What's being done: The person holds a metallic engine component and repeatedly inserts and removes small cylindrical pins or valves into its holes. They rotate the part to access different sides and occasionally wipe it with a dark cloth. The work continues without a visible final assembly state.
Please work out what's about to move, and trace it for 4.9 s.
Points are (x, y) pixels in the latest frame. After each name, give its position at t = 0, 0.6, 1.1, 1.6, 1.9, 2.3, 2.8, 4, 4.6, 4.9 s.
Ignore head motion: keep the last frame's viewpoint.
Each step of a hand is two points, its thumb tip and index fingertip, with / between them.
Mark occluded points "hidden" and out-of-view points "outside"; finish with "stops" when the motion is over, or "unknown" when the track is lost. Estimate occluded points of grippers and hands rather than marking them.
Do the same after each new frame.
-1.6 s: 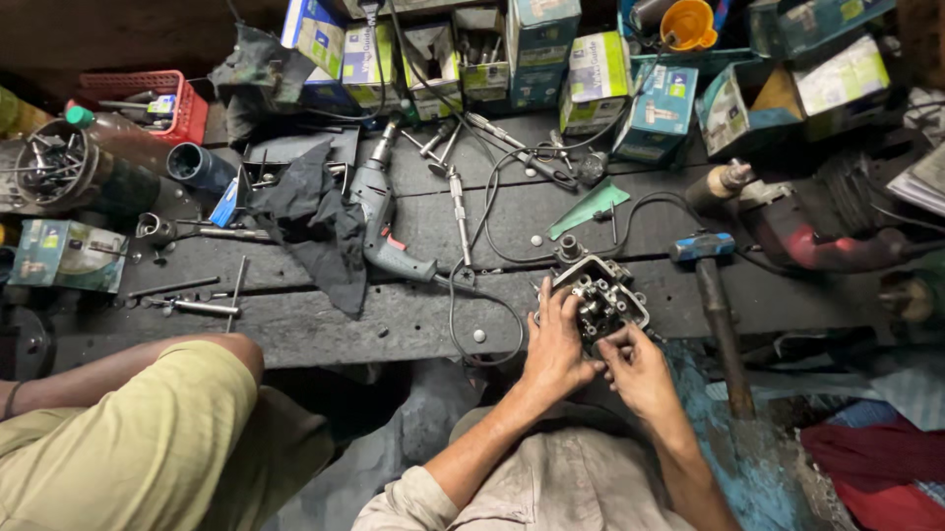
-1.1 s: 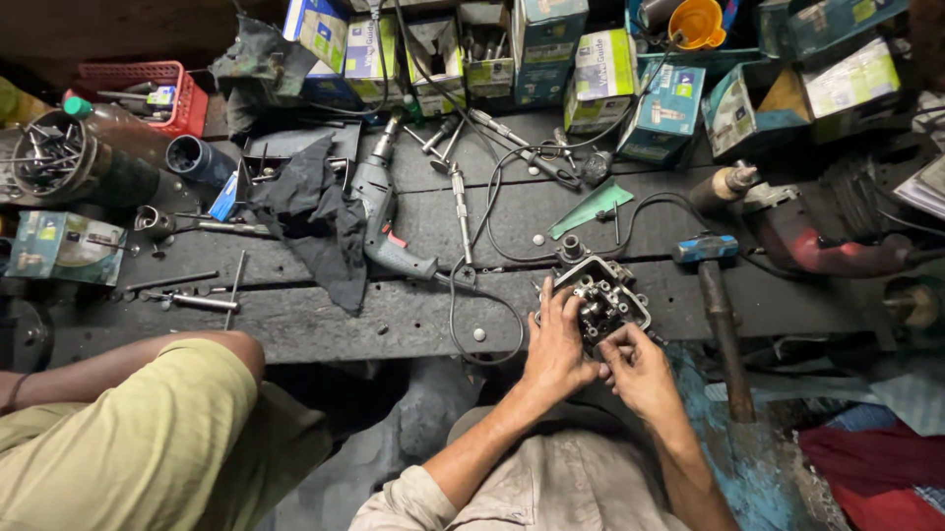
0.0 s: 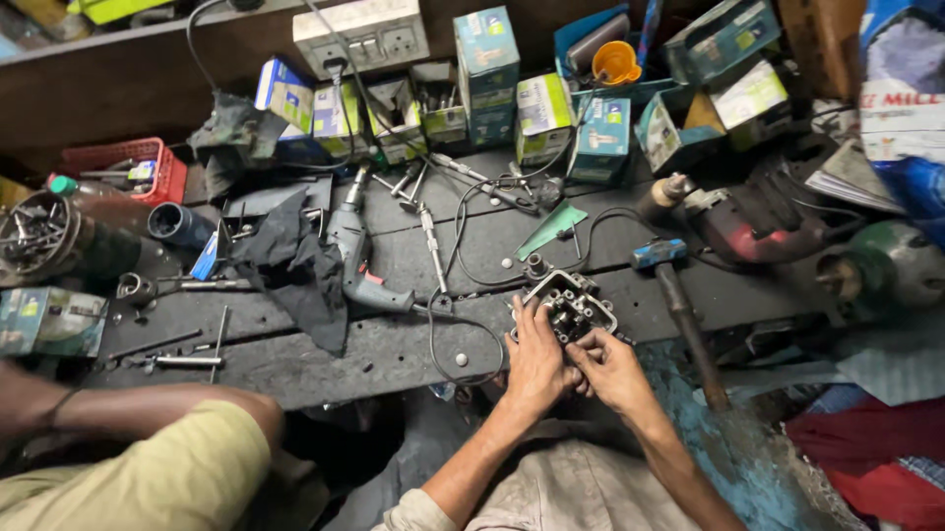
thin steel engine valve: hidden hidden hidden hidden hidden hidden hidden (634, 315) (601, 312) (552, 315)
left hand: (576, 370)/(544, 303) (577, 343)/(574, 295) (575, 355)/(579, 290) (572, 375)/(577, 297) (576, 364)/(576, 295) (575, 367)/(578, 294) (572, 364)/(576, 292) (585, 364)/(578, 291) (294, 295)/(256, 308) (326, 289)/(299, 281)
right hand: (572, 349)/(573, 356) (557, 349)/(570, 353) (567, 351)/(575, 358) (565, 354)/(572, 358) (577, 357)/(587, 364) (571, 347)/(577, 353) (572, 348)/(577, 354) (674, 314)/(669, 320) (632, 305)/(624, 318) (600, 308)/(586, 314)

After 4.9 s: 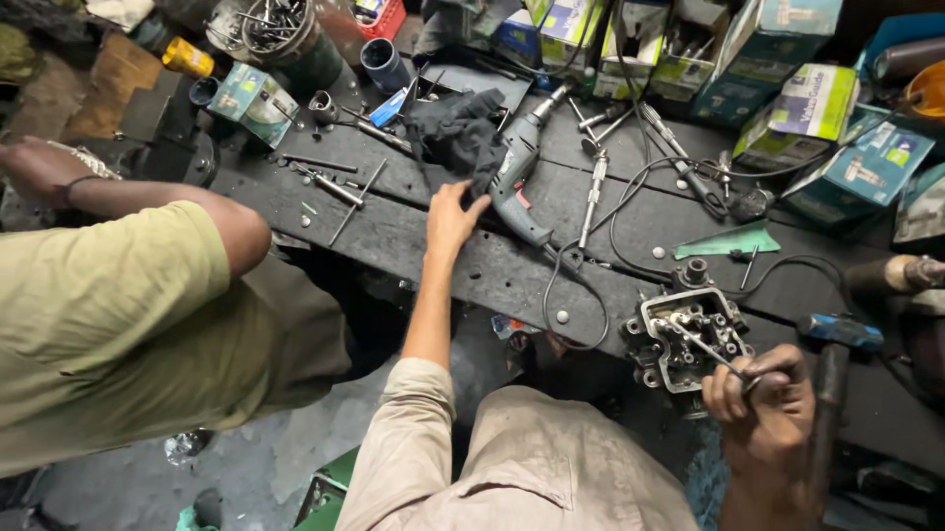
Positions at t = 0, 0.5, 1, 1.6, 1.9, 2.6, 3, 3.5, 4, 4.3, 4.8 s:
metal engine cylinder head: (688, 338) (688, 338) (688, 338) (688, 338) (688, 338) (688, 338) (688, 338) (688, 338) (719, 365) stops
dark cloth: (458, 139) (565, 281) (581, 311) (507, 259) (572, 276) (629, 337) (634, 316) (674, 183) (693, 204) stops
thin steel engine valve: (715, 355) (676, 420) (572, 303) (642, 426) (705, 391) (647, 371) (678, 367) (734, 442) (710, 432) (717, 434) hidden
left hand: (485, 201)/(466, 182) (520, 300)/(531, 269) (587, 312)/(600, 309) (491, 236)/(511, 230) (568, 279)/(584, 276) (651, 353)/(651, 332) (660, 284)/(669, 288) (641, 244)/(625, 202) (675, 417)/(689, 327) (676, 423)/(689, 327) (687, 417)/(686, 325)
right hand: (782, 382)/(757, 377) (659, 424)/(659, 407) (608, 347)/(597, 342) (681, 450)/(696, 443) (736, 444)/(728, 431) (643, 380)/(646, 373) (697, 410)/(702, 400) (766, 456)/(753, 455) (740, 438)/(720, 440) (744, 439)/(726, 439) (711, 416)/(709, 408)

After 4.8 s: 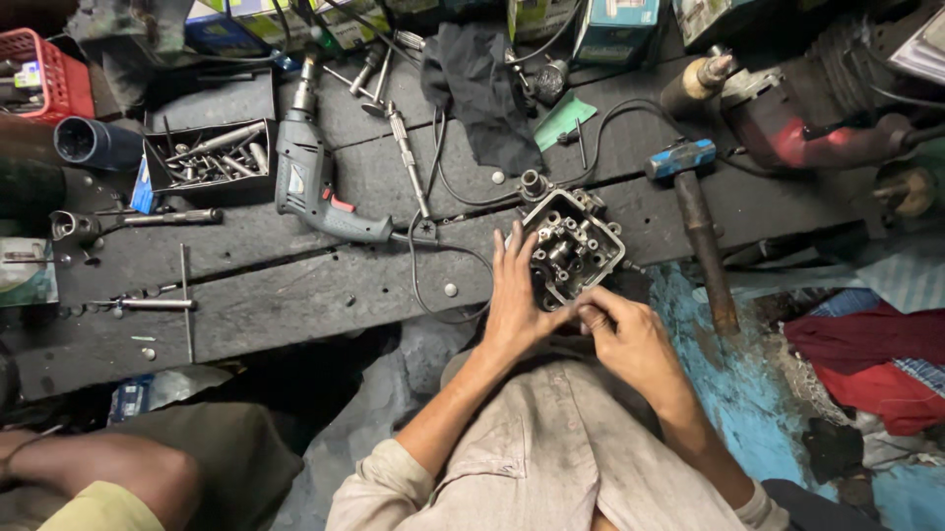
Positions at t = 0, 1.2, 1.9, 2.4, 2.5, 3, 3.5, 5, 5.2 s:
metal engine cylinder head: (570, 245) (565, 243) (566, 246) (565, 244) (564, 245) (565, 245) (564, 244) (549, 230) (550, 234)
left hand: (577, 307)/(530, 231) (569, 299)/(535, 237) (573, 310)/(537, 237) (576, 304)/(534, 235) (574, 306)/(535, 236) (563, 299)/(534, 234) (575, 307)/(538, 237) (567, 305)/(569, 228) (564, 297)/(574, 229)
right hand: (587, 303)/(583, 296) (571, 286)/(579, 277) (598, 302)/(610, 282) (586, 297)/(598, 278) (566, 291)/(582, 273) (553, 288)/(576, 278) (561, 273)/(577, 288) (566, 285)/(572, 287) (570, 291)/(573, 291)

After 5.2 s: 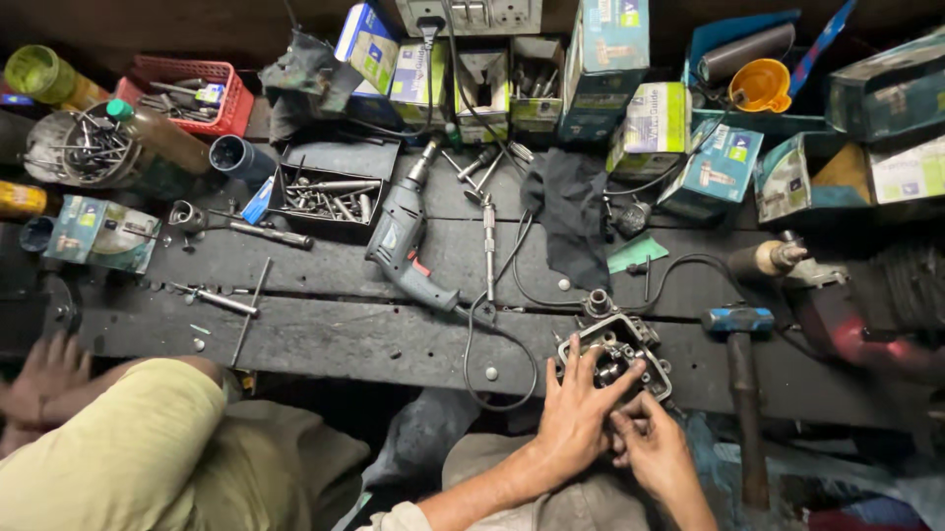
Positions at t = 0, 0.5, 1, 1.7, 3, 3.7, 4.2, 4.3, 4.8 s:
thin steel engine valve: hidden hidden hidden hidden hidden (792, 439) (799, 476) (809, 479) (833, 499)
left hand: (613, 422)/(640, 360) (615, 428)/(636, 364) (614, 428)/(639, 365) (612, 425)/(636, 360) (616, 429)/(645, 367) (620, 445)/(643, 379) (656, 446)/(689, 416) (657, 441)/(692, 413) (659, 434)/(705, 432)
right hand: (613, 414)/(616, 414) (616, 417)/(618, 407) (616, 410)/(619, 409) (616, 412)/(620, 416) (623, 406)/(623, 406) (839, 465)/(827, 467) (852, 504)/(838, 501) (862, 507)/(849, 505) (888, 529)/(868, 526)

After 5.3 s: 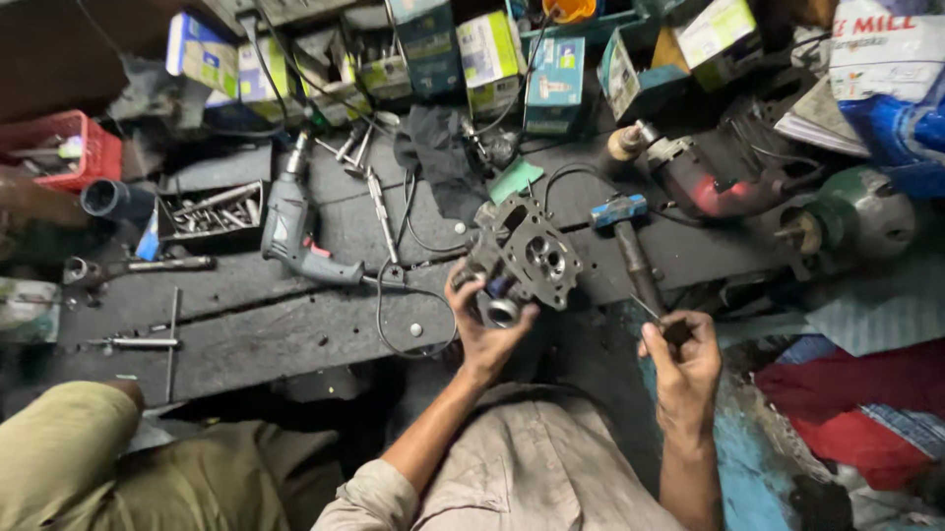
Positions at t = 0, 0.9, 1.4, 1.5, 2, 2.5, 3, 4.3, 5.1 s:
metal engine cylinder head: (520, 260) (495, 286) (502, 273) (500, 267) (466, 272) (487, 287) (490, 287) (483, 286) (477, 281)
thin steel engine valve: (654, 314) (578, 299) (577, 314) (574, 317) (547, 320) (517, 267) (517, 273) (489, 282) hidden
left hand: (538, 309)/(479, 276) (480, 297)/(461, 243) (486, 273)/(452, 251) (481, 261)/(447, 248) (451, 312)/(454, 310) (452, 331)/(465, 307) (462, 331)/(463, 301) (438, 332)/(472, 306) (429, 329)/(464, 308)
right hand: (646, 330)/(667, 322) (607, 286)/(603, 261) (602, 295)/(599, 271) (596, 298)/(595, 271) (567, 301)/(588, 283) (522, 260)/(542, 249) (520, 256)/(539, 247) (501, 301)/(493, 277) (499, 312)/(494, 279)

